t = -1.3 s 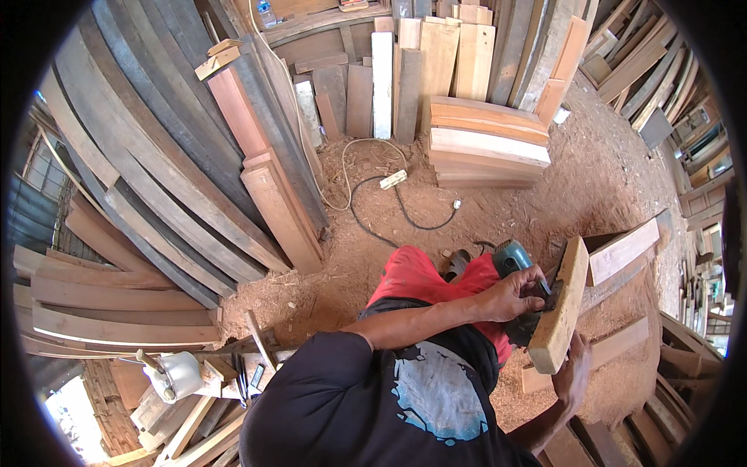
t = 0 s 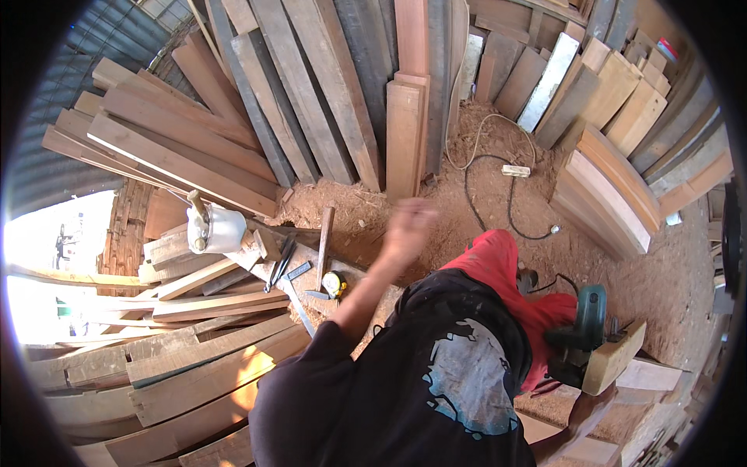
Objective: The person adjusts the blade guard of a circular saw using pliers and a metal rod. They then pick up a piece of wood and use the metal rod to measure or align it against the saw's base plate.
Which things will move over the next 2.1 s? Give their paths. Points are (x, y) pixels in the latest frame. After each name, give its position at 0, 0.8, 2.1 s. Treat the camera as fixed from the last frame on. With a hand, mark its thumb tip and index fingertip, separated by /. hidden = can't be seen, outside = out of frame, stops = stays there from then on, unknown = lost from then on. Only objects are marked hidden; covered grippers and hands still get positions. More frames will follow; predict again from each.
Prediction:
green circular saw with wooden guide block: (593, 343) (591, 346) (606, 350)
metal try square: (293, 294) (275, 296) (645, 353)
left hand: (427, 217)/(423, 211) (287, 297)/(281, 297) (585, 336)/(576, 331)
right hand: (595, 378)/(609, 372) (587, 381)/(606, 372) (582, 393)/(604, 380)

